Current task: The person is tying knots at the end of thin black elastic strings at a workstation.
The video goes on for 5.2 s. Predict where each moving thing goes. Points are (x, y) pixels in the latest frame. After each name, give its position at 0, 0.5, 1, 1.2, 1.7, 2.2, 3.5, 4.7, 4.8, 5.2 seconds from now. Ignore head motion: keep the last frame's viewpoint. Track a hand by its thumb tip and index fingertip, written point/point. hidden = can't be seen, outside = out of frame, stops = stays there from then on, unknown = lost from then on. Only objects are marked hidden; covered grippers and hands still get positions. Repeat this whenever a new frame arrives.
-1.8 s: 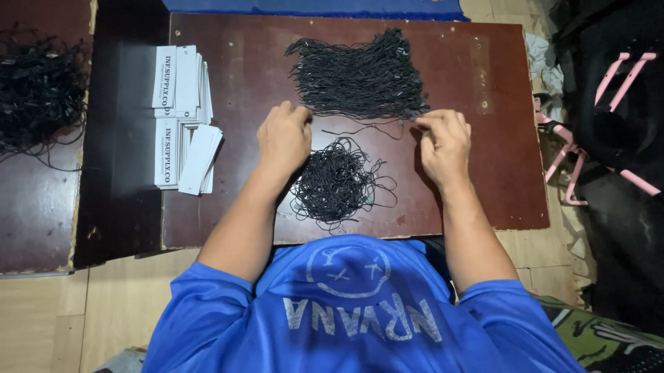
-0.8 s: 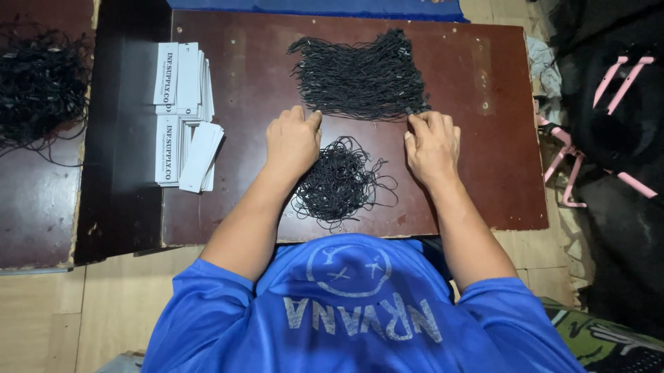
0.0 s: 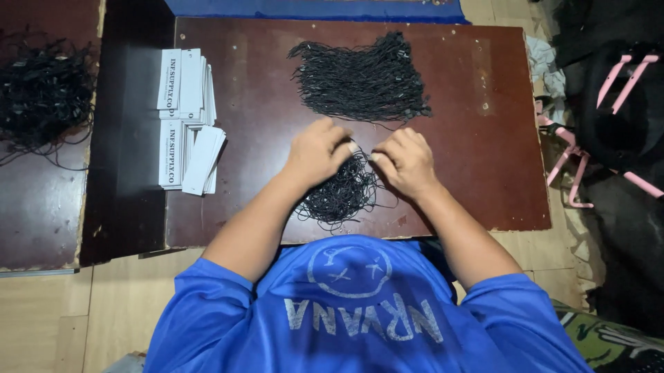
thin black elastic string: hidden (371, 154) (394, 137) (391, 128) (365, 131) (360, 128) (370, 125) hidden hidden hidden
left hand: (352, 146)/(349, 135) (373, 159)/(376, 124) (357, 152)/(363, 151) (347, 143)/(352, 142) (315, 133)/(309, 131) (316, 131)/(310, 132) (324, 130)/(324, 127) (354, 175)/(345, 153) (347, 174)/(341, 156) (346, 153)/(345, 150)
right hand: (372, 154)/(376, 150) (376, 153)/(384, 153) (435, 125)/(432, 132) (440, 122)/(438, 128) (412, 134)/(418, 135) (407, 136)/(406, 126) (424, 133)/(416, 138) (368, 172)/(375, 169) (364, 177)/(368, 171) (364, 171)/(373, 171)

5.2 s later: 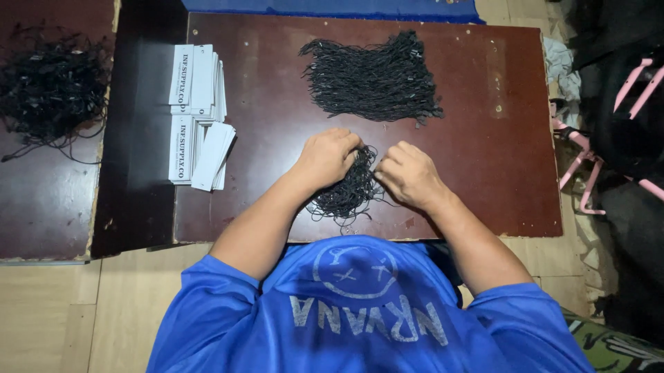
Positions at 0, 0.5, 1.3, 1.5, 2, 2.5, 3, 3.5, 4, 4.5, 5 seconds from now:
thin black elastic string: (372, 169) (383, 150) (383, 160) (388, 151) (379, 155) (392, 150) (384, 156) (390, 149) (399, 158) (394, 137) (375, 129)
left hand: (357, 153)/(355, 149) (364, 160)/(360, 143) (383, 169)/(384, 161) (374, 160)/(377, 157) (336, 137)/(341, 140) (378, 168)/(376, 152) (384, 174)/(390, 155) (370, 153)/(368, 155) (387, 173)/(384, 176) (363, 148)/(362, 152) (331, 124)/(324, 124)
right hand: (374, 172)/(383, 172) (401, 148)/(396, 144) (390, 155)/(390, 159) (402, 145)/(400, 145) (414, 142)/(408, 138) (415, 141)/(412, 136) (392, 156)/(387, 157) (413, 139)/(407, 138) (415, 141)/(412, 142) (435, 129)/(429, 124) (420, 133)/(421, 129)

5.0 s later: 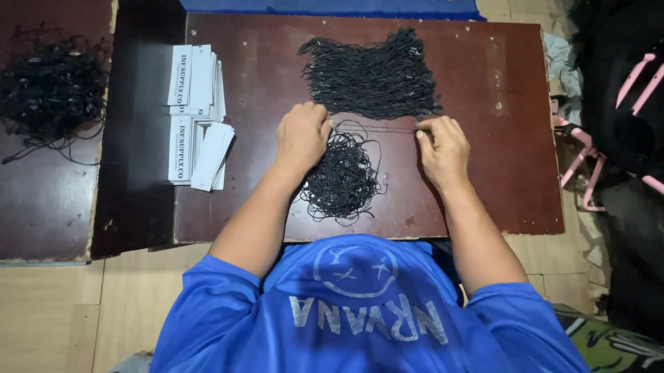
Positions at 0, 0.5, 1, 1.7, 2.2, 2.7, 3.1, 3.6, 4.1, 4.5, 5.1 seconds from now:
thin black elastic string: (373, 127) (397, 141) (374, 128) (373, 132) (374, 124) (377, 122) (376, 118) hidden hidden hidden hidden
left hand: (330, 123)/(323, 123) (363, 151)/(361, 151) (330, 122)/(322, 125) (331, 125)/(323, 126) (322, 119)/(321, 115) (332, 135)/(332, 136) (331, 128)/(336, 121) (358, 152)/(358, 149) (351, 160)/(356, 155) (356, 158)/(356, 154) (375, 171)/(365, 147)
right hand: (419, 131)/(420, 127) (427, 127)/(425, 125) (423, 130)/(423, 126) (419, 134)/(415, 131) (427, 130)/(425, 125) (422, 136)/(418, 134) (419, 136)/(415, 127) (378, 170)/(381, 166) (391, 154)/(393, 157) (400, 147)/(398, 144) (378, 167)/(395, 167)

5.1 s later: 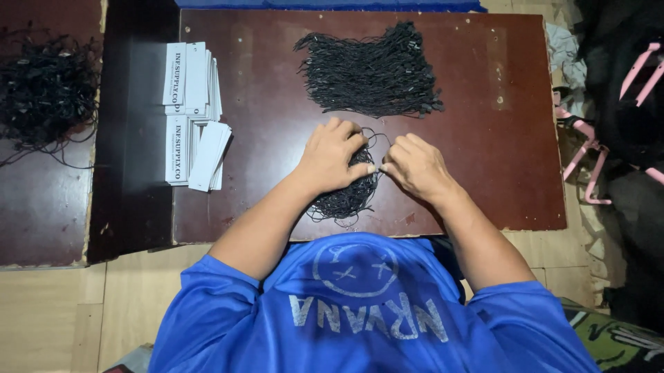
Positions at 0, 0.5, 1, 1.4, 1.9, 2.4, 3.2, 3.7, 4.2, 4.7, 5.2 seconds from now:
thin black elastic string: (380, 169) (387, 162) (391, 129) (404, 141) (376, 122) (375, 123) (375, 122) (375, 115) hidden hidden hidden
left hand: (375, 168)/(364, 144) (383, 179)/(395, 146) (352, 134)/(354, 137) (372, 160)/(370, 161) (327, 121)/(321, 121) (322, 121)/(318, 117) (328, 123)/(327, 126) (327, 126)/(326, 113) (333, 124)/(334, 113) (353, 138)/(351, 137) (367, 145)/(369, 128)
right hand: (378, 163)/(395, 163) (390, 159)/(389, 160) (430, 126)/(429, 122) (437, 120)/(435, 119) (426, 126)/(427, 125) (426, 126)/(426, 124) (432, 132)/(425, 131) (417, 132)/(420, 121) (410, 135)/(406, 132) (376, 163)/(380, 161) (383, 158)/(387, 159)

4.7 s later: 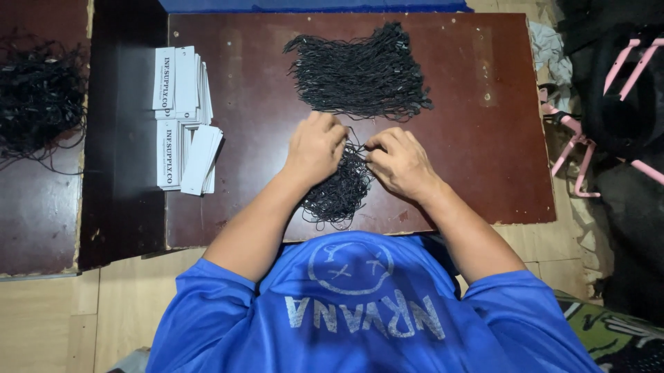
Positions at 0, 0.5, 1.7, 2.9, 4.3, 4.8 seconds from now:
thin black elastic string: hidden (369, 153) (389, 126) (366, 126) (369, 122) hidden
left hand: (344, 138)/(342, 137) (357, 144)/(359, 127) (347, 136)/(354, 137) (315, 135)/(317, 134) (325, 132)/(330, 125) (340, 140)/(341, 134)
right hand: (367, 162)/(372, 160) (373, 157)/(378, 158) (434, 118)/(436, 117) (424, 131)/(414, 131) (416, 131)/(410, 129) (391, 145)/(384, 145)

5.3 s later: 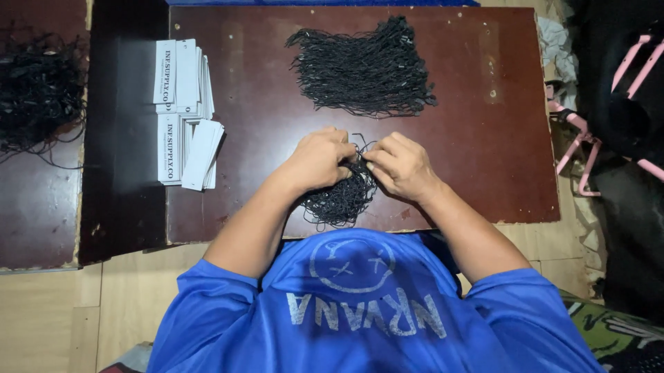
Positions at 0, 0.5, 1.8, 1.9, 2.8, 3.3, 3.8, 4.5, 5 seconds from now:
thin black elastic string: (361, 153) (360, 146) (363, 146) (364, 147) (370, 151) (368, 148) (375, 155) (371, 148) (363, 137)
left hand: (349, 175)/(349, 162) (354, 154)/(349, 152) (356, 145)/(360, 141) (357, 146)/(361, 141) (366, 159)/(372, 147) (358, 147)/(367, 141) (375, 169)/(375, 160) (363, 156)/(366, 156) (344, 131)/(347, 132)
right hand: (366, 163)/(366, 156) (369, 157)/(367, 153) (369, 157)/(366, 151) (369, 157)/(368, 152) (370, 158)/(368, 156) (376, 151)/(375, 152) (380, 147)/(384, 147) (385, 143)/(382, 140) (380, 145)/(383, 147)

